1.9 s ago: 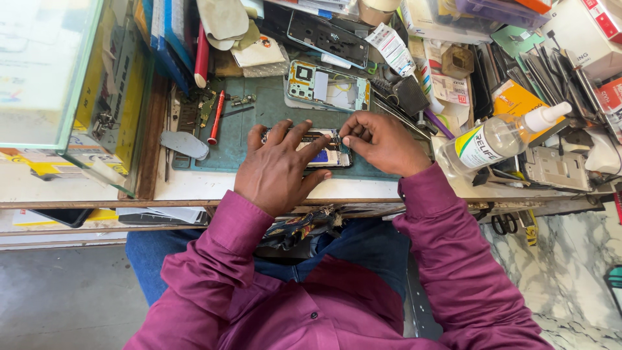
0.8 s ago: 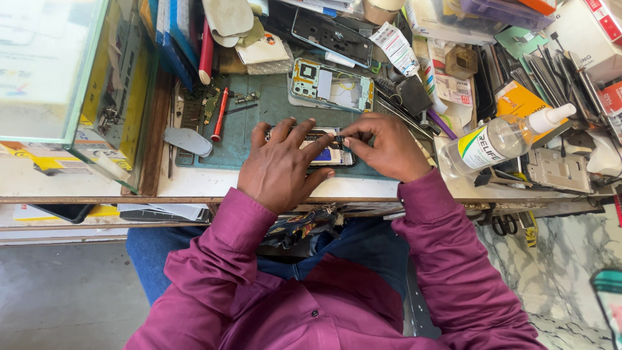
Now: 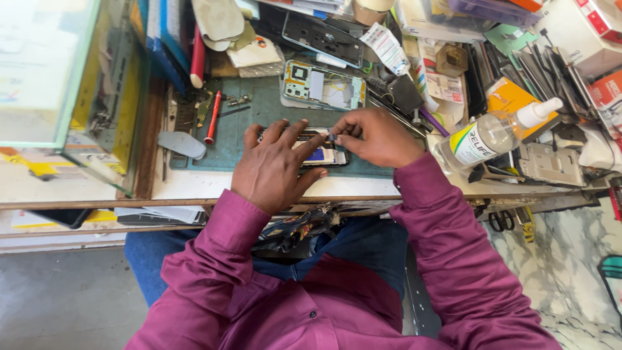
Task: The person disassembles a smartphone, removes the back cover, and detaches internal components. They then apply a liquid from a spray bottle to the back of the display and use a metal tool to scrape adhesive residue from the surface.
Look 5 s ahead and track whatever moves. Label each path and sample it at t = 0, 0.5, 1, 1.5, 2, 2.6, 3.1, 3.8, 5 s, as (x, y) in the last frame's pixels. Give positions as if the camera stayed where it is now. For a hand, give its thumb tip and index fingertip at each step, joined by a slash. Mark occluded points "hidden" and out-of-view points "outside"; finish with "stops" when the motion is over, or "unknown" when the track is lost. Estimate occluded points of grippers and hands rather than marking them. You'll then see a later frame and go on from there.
opened smartphone chassis: (309, 148) (309, 148) (300, 150) (298, 149) (300, 151) (307, 170) (336, 210) (367, 212) (306, 193)
yellow-backed display panel: hidden hidden hidden hidden hidden hidden hidden (399, 192) (378, 200)
left hand: (324, 173)/(322, 134) (310, 157)/(298, 102) (302, 209)/(289, 173) (294, 203)/(279, 171) (289, 203)/(275, 171) (302, 202)/(279, 161) (346, 194)/(332, 170) (401, 212)/(362, 180) (303, 171)/(308, 151)
right hand: (339, 141)/(337, 134) (327, 149)/(319, 120) (312, 164)/(298, 126) (305, 167)/(294, 124) (305, 147)/(297, 126) (323, 185)/(317, 162) (354, 238)/(359, 186) (377, 232)/(366, 200) (407, 202)/(364, 188)

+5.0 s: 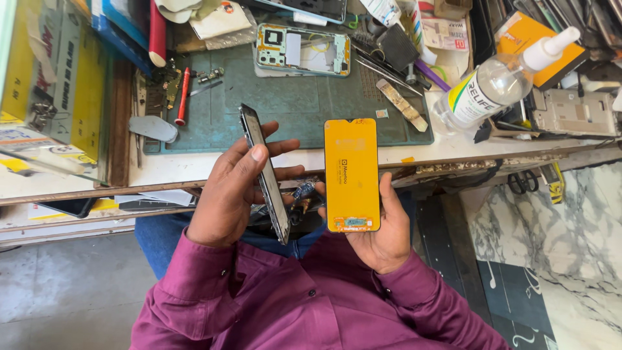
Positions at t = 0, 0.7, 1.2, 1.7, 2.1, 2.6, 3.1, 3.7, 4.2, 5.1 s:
opened smartphone chassis: (264, 173) (260, 118) (255, 120) (253, 123) (251, 125) (262, 131) (250, 156) (254, 153) (284, 145) (309, 145)
yellow-backed display panel: (351, 175) (580, 144) outside (585, 14) (581, 6) outside stops
left hand: (258, 148)/(274, 126) (239, 88)/(273, 79) (238, 89)/(266, 82) (230, 90)/(267, 82) (228, 93)/(266, 82) (226, 103)/(276, 80) (188, 127)/(254, 85) (197, 133)/(268, 82) (280, 122)/(263, 98) (300, 147)/(283, 113)
right hand: (390, 175)/(344, 161) (565, 172)/(594, 147) outside outside outside (452, 141)/(455, 129) (317, 214)/(311, 177) (318, 218)/(318, 189) (335, 211)/(320, 168) (343, 188)/(330, 168)

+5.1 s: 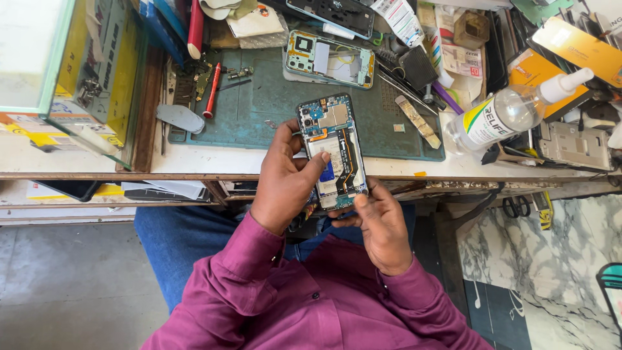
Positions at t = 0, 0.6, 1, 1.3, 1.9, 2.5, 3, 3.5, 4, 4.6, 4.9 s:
opened smartphone chassis: (332, 153) (334, 155) (334, 160) (333, 163) (333, 168) (348, 139) (321, 114) (341, 113) (332, 116) (331, 122) (332, 123)
left hand: (326, 153)/(311, 120) (328, 157)/(314, 125) (326, 153)/(316, 124) (321, 150)/(318, 126) (318, 152)/(320, 135) (297, 141)/(292, 108) (276, 114)/(275, 107) (272, 131)/(267, 128) (255, 115)/(250, 113) (250, 119)/(249, 116) (254, 120)/(251, 117)
right hand: (362, 196)/(349, 176) (356, 196)/(349, 178) (351, 203)/(352, 185) (349, 204)/(352, 186) (349, 204)/(353, 186) (377, 169)/(379, 153) (368, 132)/(353, 115) (384, 136)/(374, 115) (373, 136)/(362, 117) (374, 148)/(354, 127) (374, 149)/(358, 133)

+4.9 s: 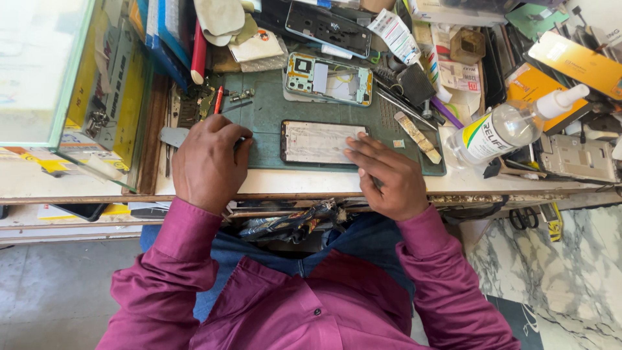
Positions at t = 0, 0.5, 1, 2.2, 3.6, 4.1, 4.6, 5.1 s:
opened smartphone chassis: (325, 143) (324, 143) (324, 143) (326, 141) (322, 159) stops
clear RELIFE spray bottle: (502, 131) (502, 131) (502, 131) (547, 160) (336, 246) (332, 253) (346, 243) (366, 244)
left hand: (248, 141)/(246, 138) (255, 146)/(251, 144) (255, 146)/(250, 145) (303, 167)/(289, 102) (314, 195)/(288, 141) (306, 205)/(289, 141) (314, 199)/(286, 142) (317, 199)/(286, 143)
right hand: (366, 167)/(351, 152) (392, 168)/(393, 156) (359, 177)/(363, 172) (529, 167)/outside (314, 238)/(331, 174) (303, 242)/(311, 184) (322, 224)/(343, 169) (346, 209)/(370, 158)

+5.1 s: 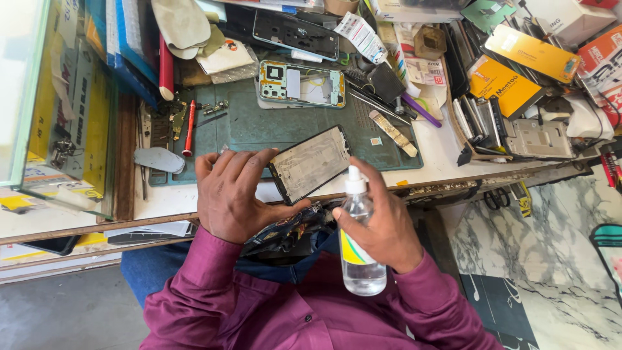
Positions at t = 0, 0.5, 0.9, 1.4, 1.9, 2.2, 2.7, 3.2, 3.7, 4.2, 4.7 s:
opened smartphone chassis: (310, 164) (308, 165) (308, 165) (306, 167) (301, 169) (293, 173) (286, 172) (286, 172) (289, 172) (304, 166) (306, 164)
clear RELIFE spray bottle: (361, 243) (385, 221) (383, 211) (372, 193) (354, 207) (344, 217) (333, 222) (329, 224) (343, 216) (373, 193) (391, 212)
left hand: (308, 204)/(272, 150) (308, 204)/(271, 151) (305, 206)/(269, 151) (304, 207)/(269, 150) (301, 205)/(265, 151) (300, 204)/(264, 150) (294, 207)/(266, 151) (292, 210)/(265, 150) (299, 206)/(266, 149) stops
right hand: (338, 210)/(357, 158) (356, 190)/(377, 138) (347, 182)/(363, 126) (337, 164)/(350, 113) (316, 176)/(323, 125) (302, 187)/(307, 133) (283, 195)/(288, 134) (279, 206)/(275, 136) (295, 191)/(297, 131) (335, 167)/(348, 116) (354, 185)/(366, 132)

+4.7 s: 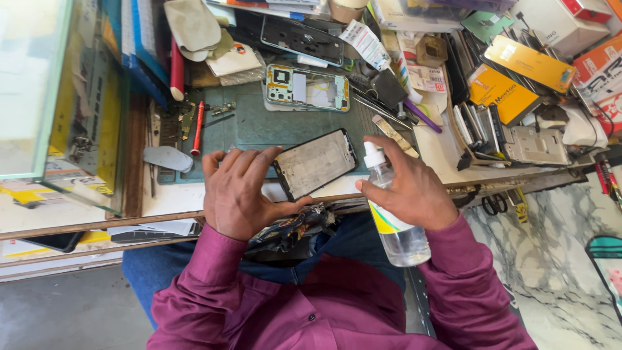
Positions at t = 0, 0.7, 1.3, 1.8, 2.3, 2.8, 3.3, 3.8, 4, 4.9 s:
opened smartphone chassis: (314, 164) (315, 164) (319, 160) (316, 157) (314, 153) stops
clear RELIFE spray bottle: (395, 213) (353, 250) (461, 181) (479, 141) (487, 140) stops
metal tweezers: (383, 113) (383, 113) (383, 113) (383, 113) (383, 113) (380, 109) (430, 83) (405, 165) (401, 171) (393, 180)
left hand: (309, 203)/(277, 147) (309, 204)/(278, 149) (310, 193)/(280, 148) (298, 184)/(277, 143) (297, 180)/(274, 133) (302, 180)/(268, 128) (302, 178)/(267, 132) (303, 179)/(269, 133) (304, 175)/(268, 129) (318, 171)/(289, 127)
right hand: (359, 186)/(371, 135) (313, 233)/(315, 174) (449, 162)/(518, 114) (463, 127)/(571, 108) (402, 120)/(399, 116) (386, 114)/(390, 114) (434, 82)/(441, 59) (390, 152)/(385, 143) (383, 159)/(380, 147) (371, 167)/(373, 156)

